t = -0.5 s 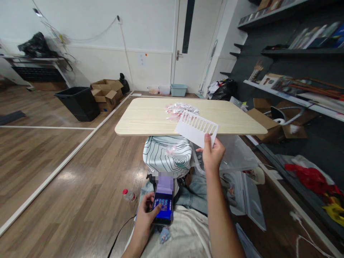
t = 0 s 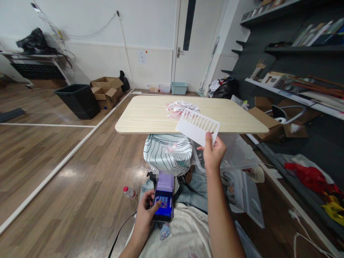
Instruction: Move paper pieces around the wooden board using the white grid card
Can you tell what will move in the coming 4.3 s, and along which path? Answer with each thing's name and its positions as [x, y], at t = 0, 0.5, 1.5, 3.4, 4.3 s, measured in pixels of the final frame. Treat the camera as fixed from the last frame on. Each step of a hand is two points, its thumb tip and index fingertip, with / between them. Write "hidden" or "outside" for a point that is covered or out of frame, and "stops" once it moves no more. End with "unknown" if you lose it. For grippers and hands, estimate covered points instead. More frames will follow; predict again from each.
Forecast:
left hand: [163, 198]/[155, 193] [158, 196]/[155, 193] [135, 123]/[138, 120] [153, 184]/[151, 175] [160, 201]/[156, 188]

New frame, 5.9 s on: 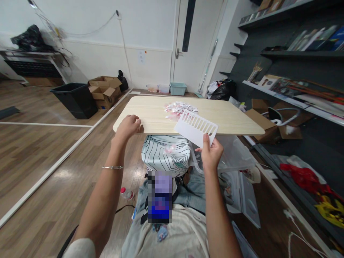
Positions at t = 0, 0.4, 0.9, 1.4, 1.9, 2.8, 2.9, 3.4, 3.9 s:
white slotted grid card: [196, 129] [196, 129] [196, 129] [196, 129] [200, 129] [202, 128] [201, 128] [201, 128] [204, 129]
right hand: [205, 131]/[200, 137] [205, 130]/[200, 136] [204, 131]/[200, 135] [205, 130]/[200, 135] [210, 130]/[205, 135] [210, 130]/[204, 134] [210, 130]/[204, 133] [209, 130]/[203, 134] [213, 131]/[207, 135]

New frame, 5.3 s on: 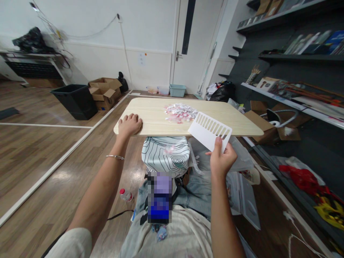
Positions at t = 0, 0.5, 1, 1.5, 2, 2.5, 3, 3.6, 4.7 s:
white slotted grid card: [210, 133] [211, 134] [210, 133] [206, 132] [201, 132] [207, 130] [205, 131] stops
left hand: [140, 118]/[140, 119] [140, 118]/[140, 119] [140, 118]/[140, 119] [140, 118]/[140, 119] [140, 118]/[140, 119] [140, 118]/[141, 119] [140, 118]/[140, 119] [140, 119]/[140, 119] [132, 132]/[133, 131]
right hand: [218, 134]/[212, 141] [219, 136]/[213, 142] [218, 136]/[212, 142] [214, 133]/[209, 141] [210, 133]/[204, 139] [214, 134]/[208, 138] [213, 133]/[207, 139] [213, 134]/[208, 141] [214, 133]/[209, 141]

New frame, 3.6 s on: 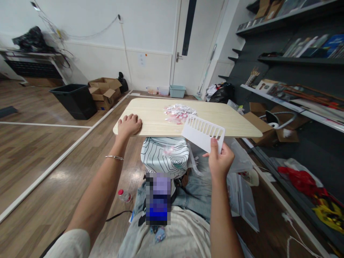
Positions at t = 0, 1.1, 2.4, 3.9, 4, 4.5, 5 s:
left hand: [140, 119]/[140, 119] [132, 132]/[133, 132] [161, 201]/[152, 194] [135, 121]/[135, 119] [136, 120]/[135, 119] stops

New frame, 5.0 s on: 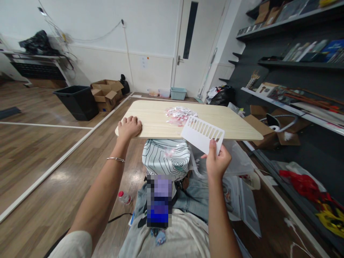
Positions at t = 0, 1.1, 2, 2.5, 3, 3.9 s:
right hand: [211, 136]/[206, 143] [211, 137]/[206, 144] [210, 137]/[205, 145] [211, 137]/[205, 145] [210, 138]/[205, 142] [205, 132]/[202, 137]

